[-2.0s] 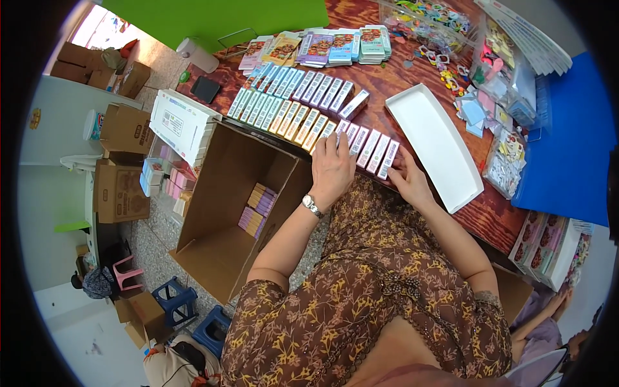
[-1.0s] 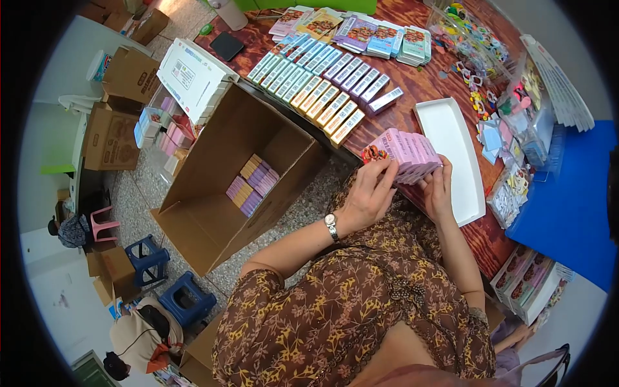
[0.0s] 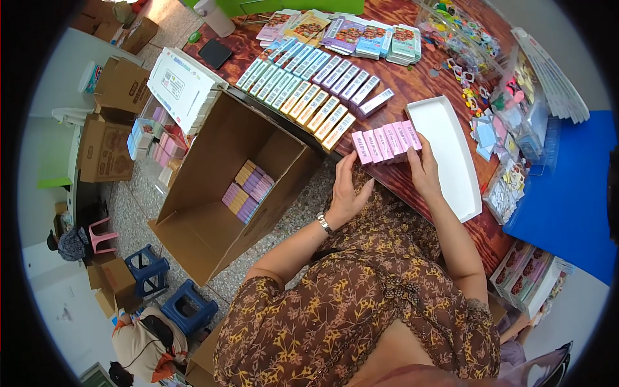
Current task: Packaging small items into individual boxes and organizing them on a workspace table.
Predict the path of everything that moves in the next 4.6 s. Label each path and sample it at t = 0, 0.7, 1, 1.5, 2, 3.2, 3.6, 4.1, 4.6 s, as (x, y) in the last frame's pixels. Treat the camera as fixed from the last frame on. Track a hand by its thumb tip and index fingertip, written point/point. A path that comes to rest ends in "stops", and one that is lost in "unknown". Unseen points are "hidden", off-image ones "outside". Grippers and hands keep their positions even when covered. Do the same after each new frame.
row of pink boxes: (386, 142) (449, 114) (443, 106) (445, 109) (442, 111) (443, 109) (441, 103) stops
row of purple boxes: (352, 84) (352, 84) (352, 84) (352, 84) (352, 84) (352, 84) (352, 84) (356, 87) (375, 78)
left hand: (370, 183)/(356, 153) (434, 160)/(421, 121) (433, 144)/(417, 110) (436, 147)/(424, 115) (434, 146)/(419, 112) (442, 73)/(440, 91) (396, 65)/(389, 64) (336, 81)/(326, 76) (345, 60)/(343, 56)
right hand: (410, 149)/(416, 133) (471, 120)/(473, 107) (463, 109)/(463, 99) (467, 111)/(464, 101) (458, 110)/(460, 100) (453, 114)/(465, 114) (446, 139)/(460, 119) (369, 118)/(382, 102) (391, 106)/(404, 88)

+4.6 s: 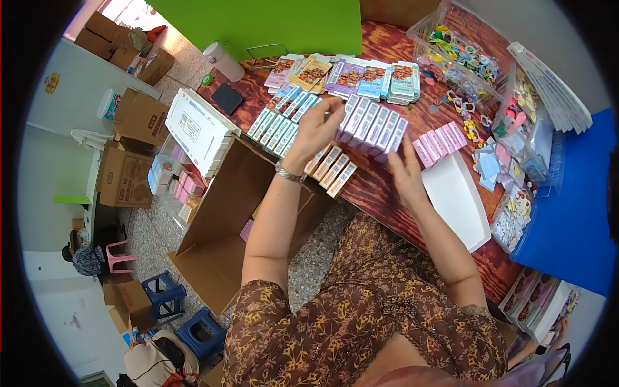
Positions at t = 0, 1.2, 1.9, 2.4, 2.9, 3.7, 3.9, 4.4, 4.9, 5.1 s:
row of purple boxes: (372, 126) (392, 189) (465, 182) (450, 167) (448, 168) (446, 165) (443, 164) (449, 162) stops
row of blue boxes: (294, 103) (294, 103) (294, 103) (294, 103) (294, 103) (294, 103) (294, 103) (294, 103) (294, 103) (307, 110)
left hand: (343, 112)/(341, 106) (372, 214)/(362, 187) (444, 228)/(438, 188) (436, 205)/(425, 170) (433, 194)/(410, 162) (438, 179)/(403, 133) (437, 180)/(401, 133) (434, 173)/(394, 133) (278, 85)/(271, 102) (284, 84)/(278, 101)
right hand: (389, 152)/(403, 131) (411, 187)/(416, 178) (483, 170)/(482, 162) (469, 160)/(470, 153) (468, 161)/(477, 149) (467, 163)/(475, 154) (465, 165)/(477, 158) (470, 172)/(485, 164) (353, 139)/(353, 130) (333, 123)/(333, 123)

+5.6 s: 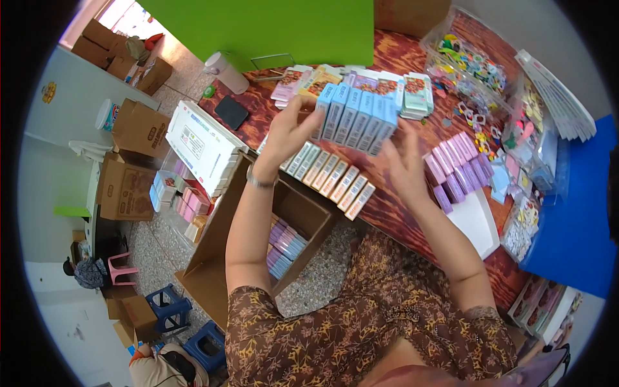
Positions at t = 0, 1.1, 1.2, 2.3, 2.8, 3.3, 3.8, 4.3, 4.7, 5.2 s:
row of blue boxes: (356, 118) (460, 240) (468, 238) (467, 200) (469, 206) (471, 210) (480, 202) stops
left hand: (320, 115)/(316, 110) (434, 253)/(426, 222) (443, 253)/(434, 220) (443, 230)/(416, 200) (459, 205)/(438, 175) (465, 209)/(464, 181) (464, 206)/(465, 181) (464, 210)/(464, 185) (467, 210)/(466, 182) (388, 185)/(378, 163)
right hand: (385, 144)/(392, 120) (471, 243)/(483, 221) (478, 239)/(489, 218) (494, 178)/(496, 163) (472, 181)/(474, 159) (470, 183)/(477, 160) (493, 190)/(505, 177) (474, 171)/(485, 154) (472, 174)/(482, 158) (443, 202)/(447, 178)

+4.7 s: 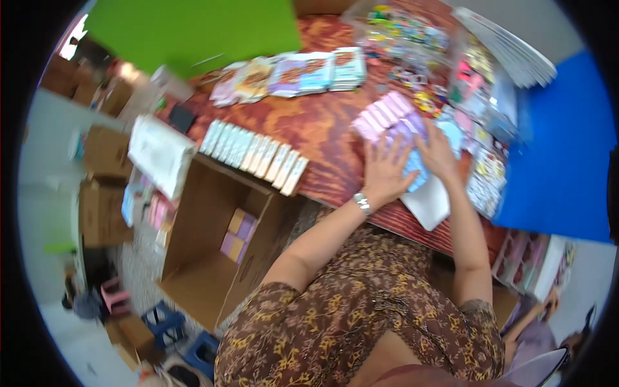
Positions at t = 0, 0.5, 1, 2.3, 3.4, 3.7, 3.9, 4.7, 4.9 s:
row of yellow boxes: (276, 163) (276, 163) (283, 163) (451, 210) (430, 184) stops
row of mint green boxes: (227, 143) (227, 143) (227, 143) (227, 143) (227, 143) (227, 143) (227, 143) (235, 151) (263, 158)
left hand: (414, 173)/(407, 145) (317, 160)/(300, 140) (278, 172)/(257, 158) (417, 261)/(420, 217) (419, 230)/(406, 193) (410, 230)/(398, 196) (396, 235)/(393, 211) (213, 139)/(216, 144) (236, 150)/(243, 145)
right hand: (414, 137)/(424, 119) (374, 166)/(373, 141) (298, 182)/(308, 165) (477, 209)/(479, 193) (444, 167)/(444, 155) (451, 164)/(452, 150) (457, 161)/(462, 142) (257, 169)/(261, 144) (292, 179)/(294, 150)

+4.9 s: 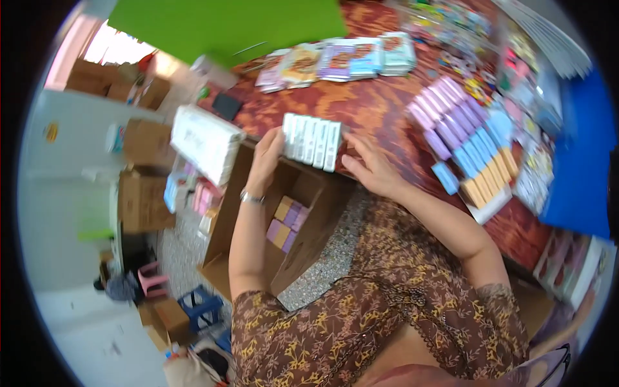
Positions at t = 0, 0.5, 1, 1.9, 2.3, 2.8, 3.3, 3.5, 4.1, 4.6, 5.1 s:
row of mint green boxes: (311, 141) (523, 235) (518, 224) (529, 227) (531, 226) (528, 225) (557, 231) (556, 222) (540, 201) (492, 191) (488, 215)
white cardboard display tray: (490, 205) (490, 205) (490, 205) (490, 205) (490, 205) (490, 205) (490, 205) (501, 196) (480, 191) (452, 193) (465, 185)
left hand: (282, 134)/(288, 129) (470, 270)/(492, 220) (482, 242)/(492, 220) (503, 240)/(520, 226) (508, 239)/(522, 225) (508, 243)/(524, 227) (492, 243)/(509, 219) (466, 222)/(482, 211) (447, 216)/(464, 203) (437, 223)/(448, 206) (470, 186)/(482, 190)
right hand: (343, 162)/(344, 132) (536, 254)/(542, 236) (531, 232)/(535, 223) (527, 231)/(543, 215) (524, 231)/(538, 212) (520, 227)/(534, 208) (552, 240)/(573, 216) (553, 234)/(575, 210) (538, 215)/(561, 184) (489, 209)/(518, 168) (484, 240)/(511, 193)

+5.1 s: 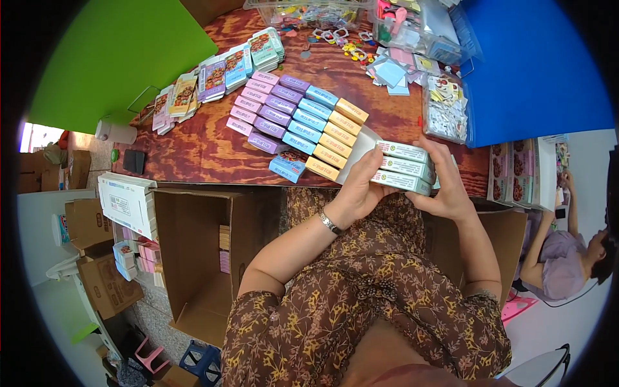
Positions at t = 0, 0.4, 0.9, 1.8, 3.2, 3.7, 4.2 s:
row of mint green boxes: (403, 167) (395, 166) (402, 140) (386, 137) (372, 144) (359, 141) hidden
white cardboard display tray: (360, 151) (360, 151) (359, 160) (357, 166) stops
left hand: (375, 147)/(393, 146) (370, 147)/(381, 146) (347, 182)/(350, 141) (353, 166)/(354, 117) (348, 164)/(352, 118) (348, 165)/(346, 115) (349, 167)/(345, 116)
right hand: (412, 194)/(420, 137) (398, 189)/(418, 130) (402, 156)/(432, 109) (384, 152)/(405, 120) (380, 164)/(372, 133) (369, 153)/(364, 121) (355, 149)/(336, 99)

